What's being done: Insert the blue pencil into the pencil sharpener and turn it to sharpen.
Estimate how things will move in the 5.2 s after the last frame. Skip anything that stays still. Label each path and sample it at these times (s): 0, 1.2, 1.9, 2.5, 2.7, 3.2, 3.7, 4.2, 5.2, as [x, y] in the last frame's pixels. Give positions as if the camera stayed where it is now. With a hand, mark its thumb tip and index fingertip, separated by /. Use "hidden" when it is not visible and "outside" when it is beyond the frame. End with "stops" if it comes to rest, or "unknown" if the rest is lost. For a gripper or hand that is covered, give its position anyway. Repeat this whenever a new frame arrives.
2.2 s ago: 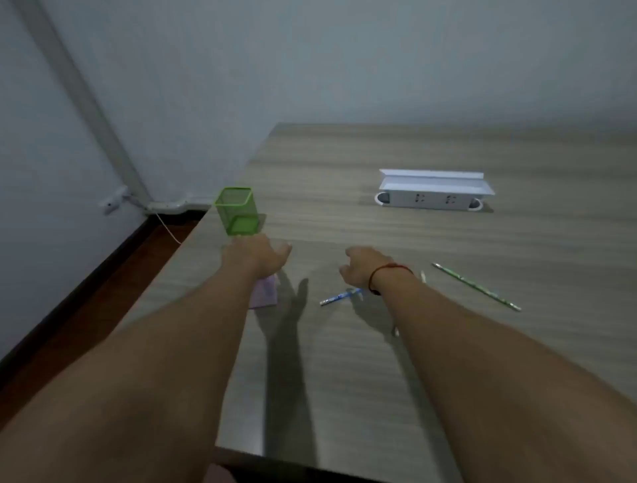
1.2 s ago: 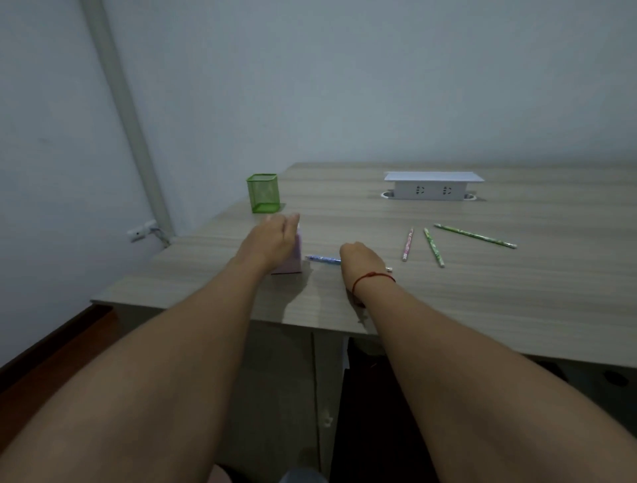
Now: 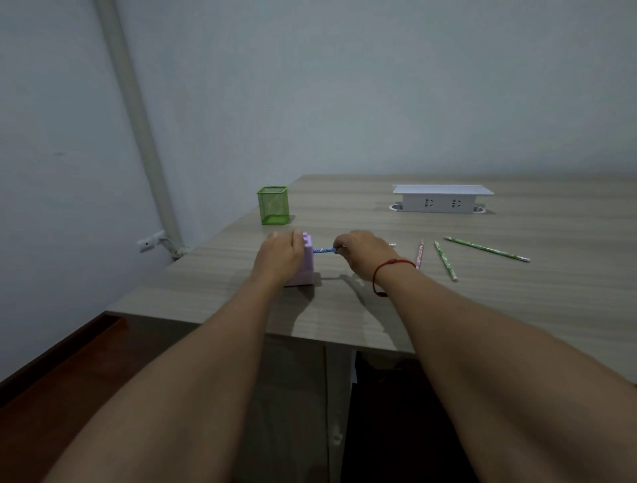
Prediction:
left hand: [294, 231]/[297, 244] [275, 273]/[278, 280] [270, 276]/[270, 274] [266, 231]/[262, 237] [265, 242]/[269, 246] [272, 269]/[265, 277] [268, 276]/[267, 277] [264, 250]/[265, 256] [268, 261]/[269, 260]
right hand: [339, 246]/[336, 248] [298, 287]/[285, 244] [278, 277]/[279, 239] [284, 272]/[285, 241] [282, 272]/[287, 242] [280, 278]/[285, 243] [276, 274]/[283, 242] [282, 272]/[287, 238] [281, 263]/[285, 237]

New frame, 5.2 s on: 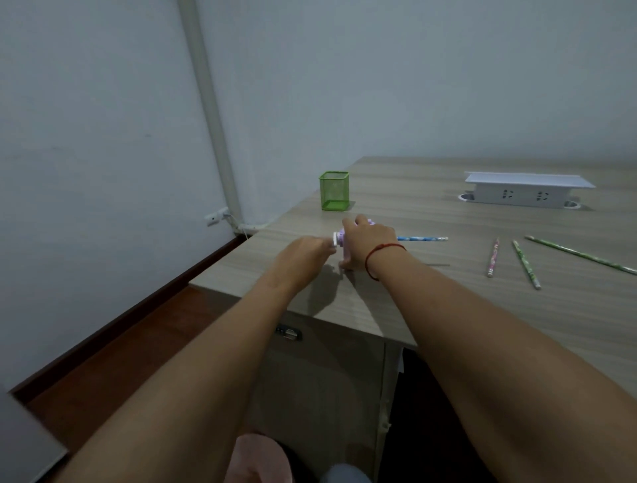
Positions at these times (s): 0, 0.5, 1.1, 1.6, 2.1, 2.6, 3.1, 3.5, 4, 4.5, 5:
left hand: [331, 250]/[332, 249] [334, 264]/[333, 264] [334, 266]/[332, 268] [332, 244]/[331, 247] [331, 225]/[335, 227] [331, 231]/[336, 231] [338, 262]/[334, 264] [332, 236]/[329, 241] [337, 212]/[333, 214] [336, 255]/[334, 256] [334, 242]/[332, 244]

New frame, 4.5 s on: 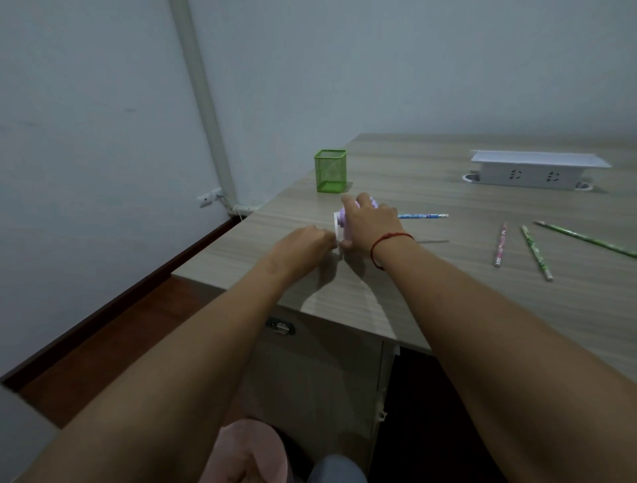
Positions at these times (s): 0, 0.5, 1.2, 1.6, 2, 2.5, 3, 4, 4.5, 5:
left hand: [333, 243]/[330, 244] [331, 229]/[329, 231] [324, 213]/[321, 220] [330, 195]/[327, 197] [334, 198]/[327, 202] [336, 237]/[338, 239] [329, 215]/[326, 220] [331, 211]/[328, 216] [337, 201]/[336, 203] [333, 239]/[328, 237]

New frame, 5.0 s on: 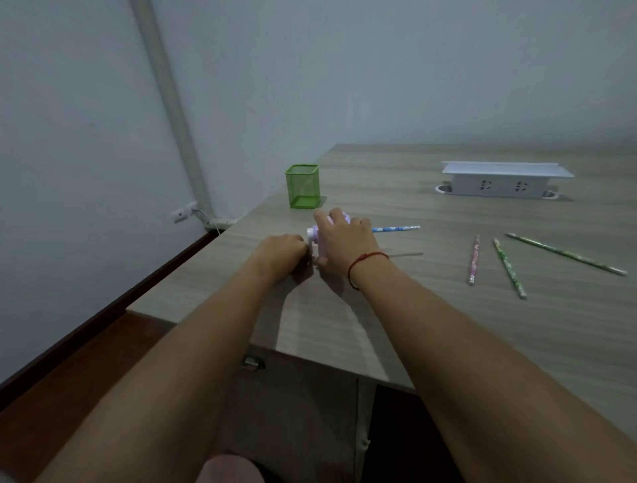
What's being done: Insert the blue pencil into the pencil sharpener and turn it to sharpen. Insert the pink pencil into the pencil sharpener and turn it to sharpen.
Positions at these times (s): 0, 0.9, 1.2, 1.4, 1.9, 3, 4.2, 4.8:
blue patterned pencil: [378, 230] [380, 251] [387, 258] [387, 260] [398, 266] [441, 247] [474, 283] [474, 283]
pink patterned pencil: [474, 260] [474, 260] [474, 260] [474, 260] [474, 260] hidden [473, 256] [441, 256]
lilac crank pencil sharpener: [329, 239] [334, 260] [335, 266] [340, 264] [341, 267] [361, 265] [369, 258] [366, 258]
left hand: [305, 260]/[301, 257] [302, 280]/[299, 274] [319, 223]/[317, 243] [332, 234]/[332, 239] [335, 235]/[336, 251] [350, 233]/[352, 247] [355, 227]/[363, 237] [358, 227]/[362, 235]
right hand: [317, 252]/[321, 216] [375, 243]/[364, 240] [379, 249]/[363, 243] [378, 249]/[368, 243] [381, 241]/[373, 241] [452, 246]/[449, 240] [482, 251]/[484, 247] [466, 255]/[446, 247]

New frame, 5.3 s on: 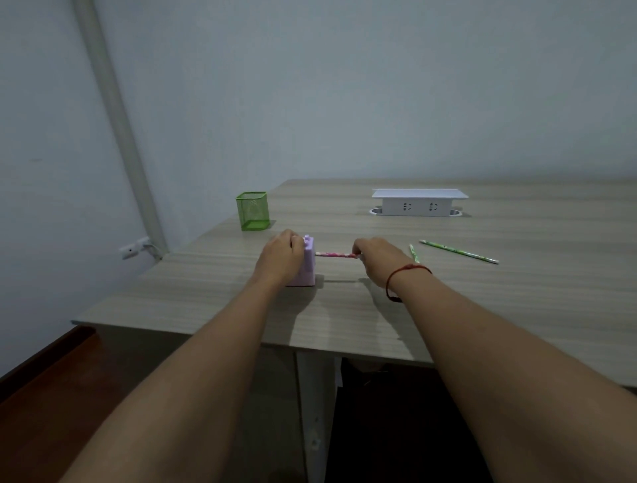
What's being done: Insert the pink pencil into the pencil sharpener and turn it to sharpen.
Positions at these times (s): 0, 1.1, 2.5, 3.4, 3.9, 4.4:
pink patterned pencil: [355, 256] [335, 252] stops
lilac crank pencil sharpener: [303, 261] [298, 261] [294, 256] stops
left hand: [293, 236]/[298, 244] [280, 221]/[284, 229] [272, 230]/[265, 232] [271, 281]/[272, 280] [271, 231]/[263, 237] [269, 260]/[264, 262]
right hand: [368, 255]/[355, 252] [341, 256]/[320, 230] [281, 259]/[286, 234] [274, 268]/[283, 239] stops

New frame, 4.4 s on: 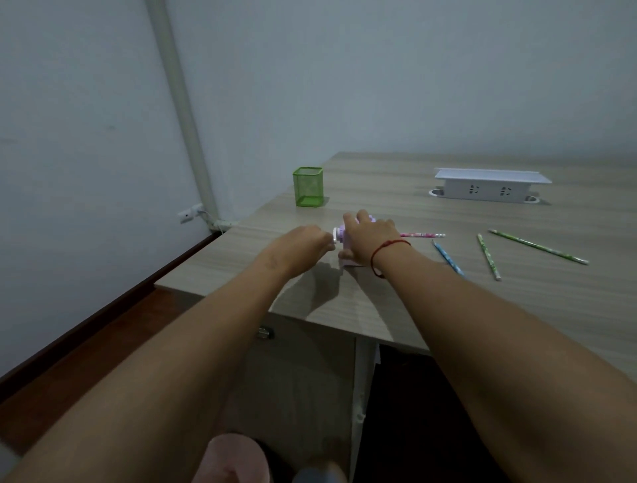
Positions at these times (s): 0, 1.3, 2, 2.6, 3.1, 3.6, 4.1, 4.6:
left hand: [334, 242]/[327, 244] [332, 222]/[325, 225] [334, 250]/[335, 252] [341, 207]/[334, 211] [335, 253]/[336, 257] [335, 250]/[336, 252] [332, 258]/[336, 258] [337, 257]/[336, 259]
right hand: [340, 249]/[348, 218] [343, 243]/[350, 215] [342, 241]/[350, 216] [343, 240]/[351, 211] [346, 238]/[351, 214] [354, 247]/[355, 215] [361, 240]/[355, 210] [354, 255]/[354, 215]

